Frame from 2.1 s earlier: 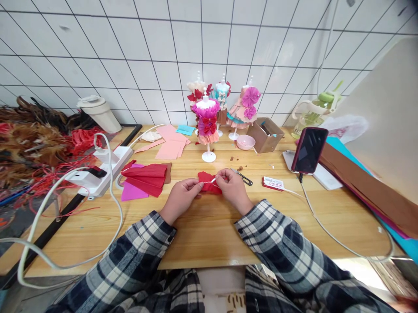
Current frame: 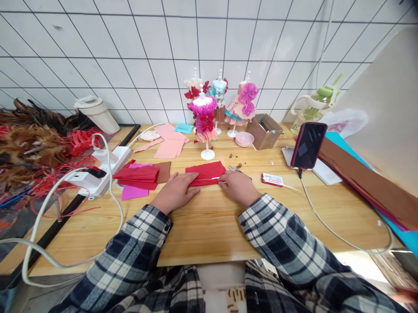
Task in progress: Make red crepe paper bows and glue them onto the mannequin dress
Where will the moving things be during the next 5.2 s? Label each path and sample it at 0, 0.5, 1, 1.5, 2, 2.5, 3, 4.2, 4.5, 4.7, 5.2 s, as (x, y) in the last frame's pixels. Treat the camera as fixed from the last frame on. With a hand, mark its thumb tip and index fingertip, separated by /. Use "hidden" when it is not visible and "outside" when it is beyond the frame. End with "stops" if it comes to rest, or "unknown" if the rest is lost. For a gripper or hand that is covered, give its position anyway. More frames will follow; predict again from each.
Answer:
red crepe paper sheet: (206, 174) (204, 173) (206, 174) (209, 179) (213, 174) (215, 173) (214, 174) (209, 175) (204, 171) (199, 170) (197, 171)
white tape backing strip: (216, 178) (217, 177) (219, 178) (219, 187) (212, 185) (210, 188) (209, 186) (204, 184) stops
left hand: (200, 190)/(201, 176) (218, 216)/(218, 184) (214, 212)/(215, 184) (211, 204)/(212, 193) (201, 184)/(192, 194) (207, 193)/(198, 191) (202, 188)/(195, 192) (203, 193)/(204, 195) (205, 188)/(204, 190) stops
right hand: (220, 182)/(221, 185) (224, 179)/(224, 178) (230, 176)/(233, 176) (225, 180)/(223, 176) (216, 187)/(215, 187) (214, 190)/(210, 184) (213, 196)/(211, 194) (208, 193)/(208, 193) (208, 188)/(207, 186) stops

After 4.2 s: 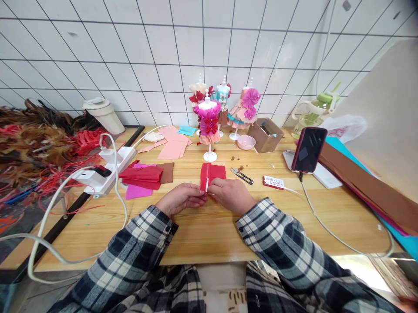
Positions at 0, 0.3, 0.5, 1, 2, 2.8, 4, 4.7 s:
red crepe paper sheet: (212, 176) (207, 172) (202, 171) (200, 172) stops

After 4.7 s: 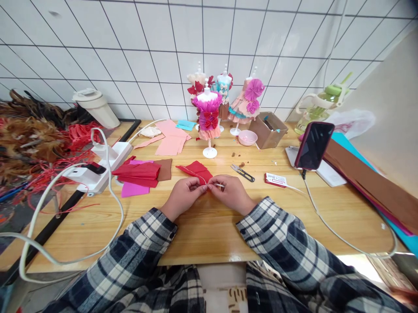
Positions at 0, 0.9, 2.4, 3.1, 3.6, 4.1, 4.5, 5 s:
red crepe paper sheet: (198, 171) (202, 171) (208, 192) (206, 194) (206, 195) (206, 193) stops
white tape backing strip: (204, 181) (204, 180) (226, 161) (259, 101) hidden hidden hidden hidden
left hand: (208, 188)/(206, 190) (210, 187)/(211, 186) (195, 197)/(205, 195) (190, 185)/(187, 190) (183, 185)/(186, 179) (181, 182)/(187, 181) (182, 181)/(187, 181) (198, 214)/(198, 200)
right hand: (211, 187)/(208, 188) (211, 187)/(207, 187) (233, 163)/(234, 165) (260, 111)/(264, 112) unknown

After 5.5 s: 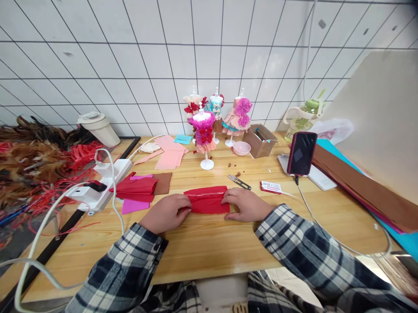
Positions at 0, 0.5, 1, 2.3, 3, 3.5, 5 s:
red crepe paper sheet: (207, 200) (205, 197) (205, 196) (204, 195) (204, 197) (203, 196) (201, 188)
left hand: (190, 210)/(193, 211) (187, 207)/(190, 207) (188, 200)/(191, 195) (214, 220)/(216, 193) (216, 228)/(216, 199) (217, 228)/(216, 199) (201, 201)/(204, 191)
right hand: (227, 218)/(222, 206) (226, 214)/(220, 200) (226, 193)/(227, 196) (224, 192)/(228, 196) (216, 209)/(214, 191) (224, 199)/(227, 184) (217, 198)/(209, 193)

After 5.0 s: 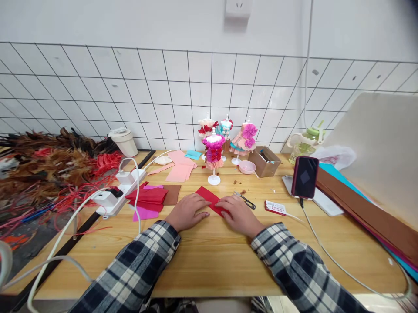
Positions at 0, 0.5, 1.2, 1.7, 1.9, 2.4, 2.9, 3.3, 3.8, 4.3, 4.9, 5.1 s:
red and white tape pack: (275, 207) (275, 207) (275, 207) (269, 208) (266, 213) (263, 210) (261, 207) (261, 207) (262, 208) (278, 201) stops
white double-sided tape piece: hidden hidden hidden hidden hidden (253, 218) (252, 222) (254, 227) (241, 215) (226, 205) (218, 203) (219, 204)
small brown paper scraps: (242, 191) (242, 191) (242, 191) (242, 191) (242, 191) (242, 191) (242, 191) (242, 191) (242, 191) (242, 191) (236, 183) (233, 184)
left hand: (209, 214)/(212, 205) (218, 227)/(217, 221) (216, 222)/(218, 220) (230, 227)/(228, 223) (251, 231)/(244, 229) (257, 221)/(250, 221) (250, 224)/(250, 224) (249, 227)/(249, 229) (246, 215)/(247, 216) (230, 211)/(227, 200) (223, 211)/(219, 198) (223, 213)/(220, 198)
right hand: (224, 213)/(216, 207) (222, 219)/(215, 215) (286, 209)/(291, 216) (269, 219)/(269, 224) (259, 221)/(257, 224) (259, 224)/(254, 217) (253, 226)/(248, 222) (251, 227)/(252, 227) (260, 227)/(252, 225) (292, 213)/(279, 191) (242, 190)/(239, 189) (236, 186)/(235, 186)

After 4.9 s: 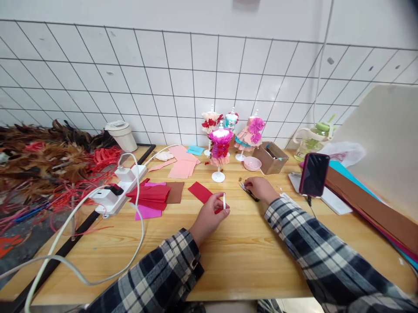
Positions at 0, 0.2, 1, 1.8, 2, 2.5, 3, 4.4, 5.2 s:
white double-sided tape piece: (224, 201) (225, 202) (226, 206) (228, 210) (228, 209) (227, 208) (226, 208) (219, 193) (224, 196)
left hand: (230, 210)/(225, 196) (230, 212)/(226, 196) (230, 215)/(227, 198) (231, 218)/(230, 202) (231, 217)/(230, 201) (231, 216)/(229, 200) (230, 215)/(229, 200) (215, 197)/(217, 190) (226, 203)/(228, 203)
right hand: (247, 187)/(243, 186) (241, 183)/(240, 183) (225, 174)/(223, 173) (255, 163)/(251, 161) (248, 182)/(236, 174) (259, 191)/(255, 193) (292, 140)/(289, 134) (226, 207)/(222, 205) (231, 192)/(230, 194)

